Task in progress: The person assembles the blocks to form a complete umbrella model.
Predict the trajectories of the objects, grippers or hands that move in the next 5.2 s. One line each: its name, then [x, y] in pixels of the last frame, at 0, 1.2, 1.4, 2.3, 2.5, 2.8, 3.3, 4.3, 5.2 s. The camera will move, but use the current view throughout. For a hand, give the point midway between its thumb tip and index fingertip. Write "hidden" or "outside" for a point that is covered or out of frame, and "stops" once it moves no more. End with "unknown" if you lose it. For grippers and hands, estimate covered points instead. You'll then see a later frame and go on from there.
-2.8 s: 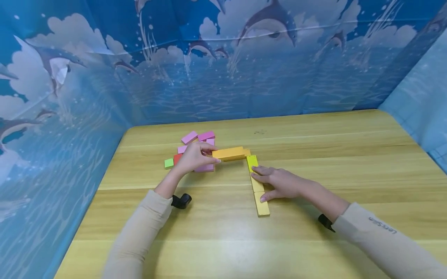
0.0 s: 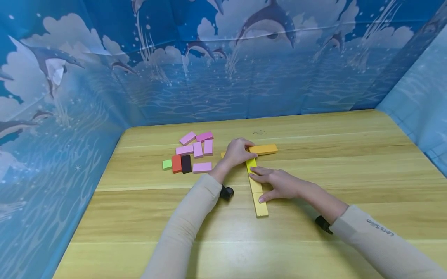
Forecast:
left hand: [263, 150] [262, 149] [262, 149] [260, 148] [257, 147] [252, 145] [245, 147] [220, 156] [262, 192]

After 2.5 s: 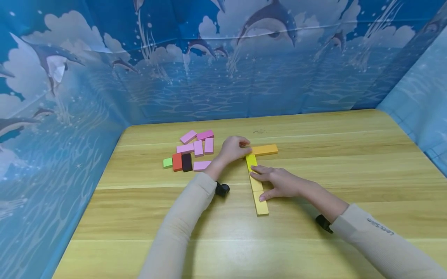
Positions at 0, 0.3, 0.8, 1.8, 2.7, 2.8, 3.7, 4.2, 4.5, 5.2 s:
left hand: [258, 146] [252, 144] [245, 146] [221, 155] [263, 191] [266, 192] [267, 195] [267, 196] unknown
right hand: [262, 187] [261, 187] [261, 186] [260, 187] [262, 169] [261, 168] [238, 161] [225, 158] [218, 159] [211, 164]

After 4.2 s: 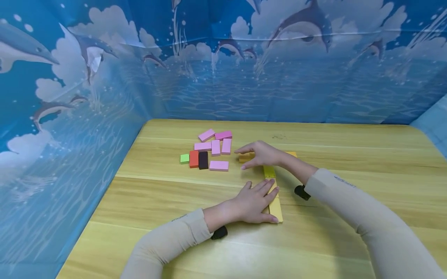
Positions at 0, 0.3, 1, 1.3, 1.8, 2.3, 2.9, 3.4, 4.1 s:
light pink block: [219, 166] [219, 166] [219, 166] [217, 164] [218, 165] [222, 166] [231, 160] [244, 157] [267, 151]
right hand: [244, 161] [236, 161] [228, 165] [228, 165] [229, 166] [232, 167] [241, 161] [254, 158] [277, 153]

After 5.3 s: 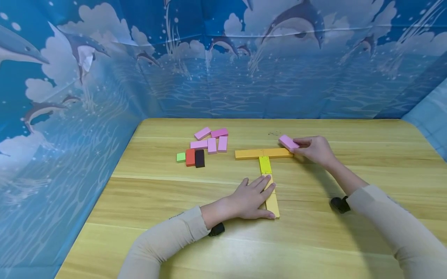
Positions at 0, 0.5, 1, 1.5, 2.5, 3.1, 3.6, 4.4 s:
right hand: [299, 145] [304, 145] [304, 147] [304, 149] [303, 148] [303, 148] [303, 146] [279, 131]

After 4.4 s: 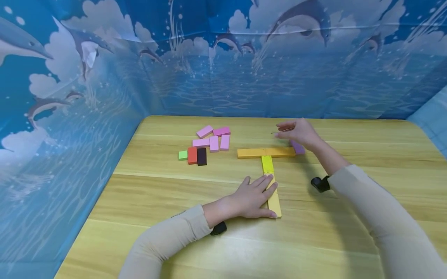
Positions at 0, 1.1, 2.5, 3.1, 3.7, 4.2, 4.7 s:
right hand: [282, 130] [238, 134] [230, 142] [234, 142] stops

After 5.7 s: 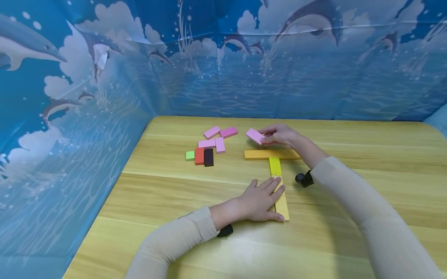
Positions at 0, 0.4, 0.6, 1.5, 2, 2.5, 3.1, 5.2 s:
light pink block: [256, 136] [265, 133] [271, 131] [293, 127] [302, 128] [304, 128] [300, 130] [296, 133]
right hand: [266, 136] [277, 133] [283, 130] [303, 128] [313, 128] [314, 128] [310, 129] [308, 131]

